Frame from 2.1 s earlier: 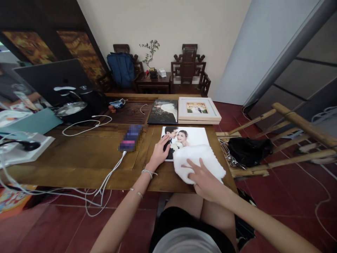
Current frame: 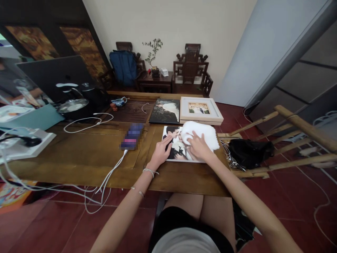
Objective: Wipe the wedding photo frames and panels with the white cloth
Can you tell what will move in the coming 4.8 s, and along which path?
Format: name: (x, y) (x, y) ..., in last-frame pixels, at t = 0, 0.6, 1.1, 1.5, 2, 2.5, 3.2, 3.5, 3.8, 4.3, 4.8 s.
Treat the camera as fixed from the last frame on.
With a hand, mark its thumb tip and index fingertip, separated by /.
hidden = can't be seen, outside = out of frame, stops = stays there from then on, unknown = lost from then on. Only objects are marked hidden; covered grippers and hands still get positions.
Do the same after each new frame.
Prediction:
white folded cloth: (200, 135) (200, 131) (209, 162) (204, 127) (210, 164) (203, 127) (201, 149) (194, 128) (197, 149) (190, 135) (191, 150)
right hand: (192, 146)/(185, 143) (197, 141)/(189, 138) (212, 180)/(200, 180) (201, 133)/(195, 133) (216, 183)/(206, 184) (204, 135)/(198, 136) (200, 164)/(192, 163) (191, 136)/(187, 136) (196, 166)/(186, 164) (187, 141)/(182, 142) (187, 165)/(178, 164)

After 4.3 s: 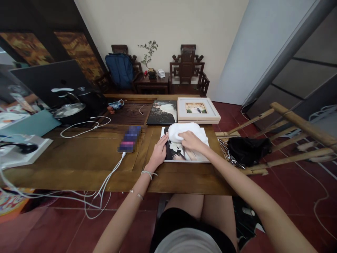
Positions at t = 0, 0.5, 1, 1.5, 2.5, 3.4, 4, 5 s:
white folded cloth: (188, 135) (190, 150) (192, 137) (189, 156) (206, 133) (199, 128) (205, 153) (202, 160)
right hand: (185, 141)/(180, 142) (186, 165)/(177, 165) (186, 146)/(178, 143) (188, 171)/(180, 174) (205, 146)/(197, 145) (199, 137)/(192, 136) (205, 168)/(196, 167) (203, 177)/(192, 177)

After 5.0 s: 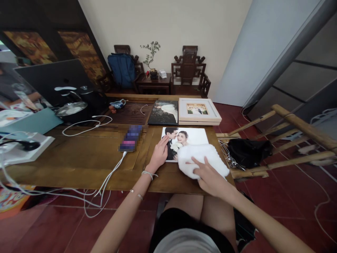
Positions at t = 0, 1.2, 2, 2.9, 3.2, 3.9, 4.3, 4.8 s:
white folded cloth: (202, 161) (189, 141) (191, 164) (194, 153) (186, 131) (209, 145) (204, 145) (203, 138)
right hand: (203, 178)/(192, 178) (184, 151)/(178, 150) (191, 183)/(180, 183) (196, 168)/(187, 169) (182, 138)/(176, 138) (212, 161)/(203, 161) (207, 158)/(198, 160) (203, 149)/(196, 148)

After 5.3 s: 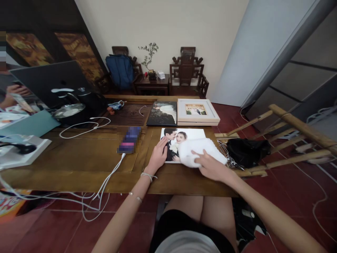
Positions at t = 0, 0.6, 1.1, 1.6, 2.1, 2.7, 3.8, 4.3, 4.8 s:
white folded cloth: (201, 153) (197, 141) (195, 144) (192, 144) (189, 145) (186, 159) (203, 134) (204, 153) (201, 131)
left hand: (167, 146)/(170, 139) (167, 147)/(171, 140) (167, 147)/(171, 140) (167, 147)/(171, 140) (167, 147)/(171, 139) (166, 145)/(166, 134) (169, 147)/(171, 140) stops
right hand: (204, 167)/(195, 169) (193, 152)/(187, 152) (194, 156)/(187, 157) (191, 158)/(181, 158) (188, 157)/(179, 156) (186, 176)/(179, 180) (202, 146)/(194, 144) (207, 170)/(197, 171) (200, 138)/(194, 139)

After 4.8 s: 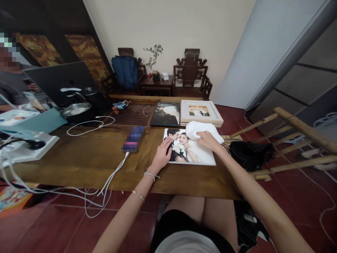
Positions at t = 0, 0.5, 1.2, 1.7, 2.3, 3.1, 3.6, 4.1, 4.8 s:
white folded cloth: (204, 132) (204, 161) (195, 141) (193, 151) (191, 145) (185, 138) (198, 145) (181, 130) (211, 167)
left hand: (172, 148)/(175, 140) (172, 148)/(175, 140) (171, 148)/(174, 140) (171, 147)/(174, 139) (170, 146)/(174, 139) (166, 143)/(168, 134) (171, 146)/(174, 139) stops
right hand: (203, 139)/(196, 140) (205, 179)/(196, 179) (190, 150)/(184, 149) (188, 163)/(181, 161) (185, 157)/(178, 156) (179, 151)/(172, 149) (196, 157)/(189, 157) (177, 137)/(173, 137) (213, 188)/(203, 189)

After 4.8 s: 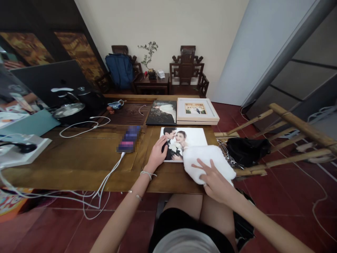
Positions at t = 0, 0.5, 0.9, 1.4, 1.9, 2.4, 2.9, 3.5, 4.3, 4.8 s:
white folded cloth: (208, 164) (201, 127) (207, 156) (193, 132) (197, 157) (187, 133) (191, 152) (193, 135) (200, 141) (185, 130)
right hand: (210, 185)/(200, 186) (198, 132)/(192, 133) (207, 172)/(199, 172) (190, 138)/(186, 140) (195, 173)/(187, 172) (182, 140)/(176, 140) (188, 167)/(180, 167) (186, 144)/(180, 141) (194, 151)/(188, 148) (180, 138)/(174, 136)

